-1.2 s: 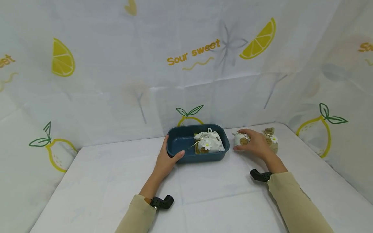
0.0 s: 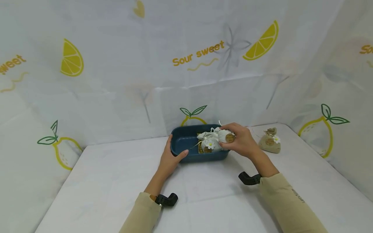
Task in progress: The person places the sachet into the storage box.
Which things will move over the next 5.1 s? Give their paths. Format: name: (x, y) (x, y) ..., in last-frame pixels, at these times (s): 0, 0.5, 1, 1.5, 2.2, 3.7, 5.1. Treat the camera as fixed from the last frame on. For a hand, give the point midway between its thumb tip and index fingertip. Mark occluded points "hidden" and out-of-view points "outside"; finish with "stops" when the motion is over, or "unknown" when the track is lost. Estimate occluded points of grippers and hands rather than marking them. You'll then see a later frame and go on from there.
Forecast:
white sachet with flower and round tag: (226, 137) (210, 134) (194, 136) (184, 139) (184, 144) (188, 145) (188, 145)
right hand: (224, 136) (209, 135) (193, 137) (184, 141) (185, 145) (261, 133) (266, 141)

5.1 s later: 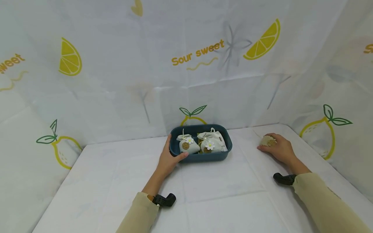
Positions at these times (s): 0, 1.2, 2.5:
brown burlap sachet: (269, 141) (229, 128) (192, 142)
right hand: (267, 142) (226, 130) (193, 145)

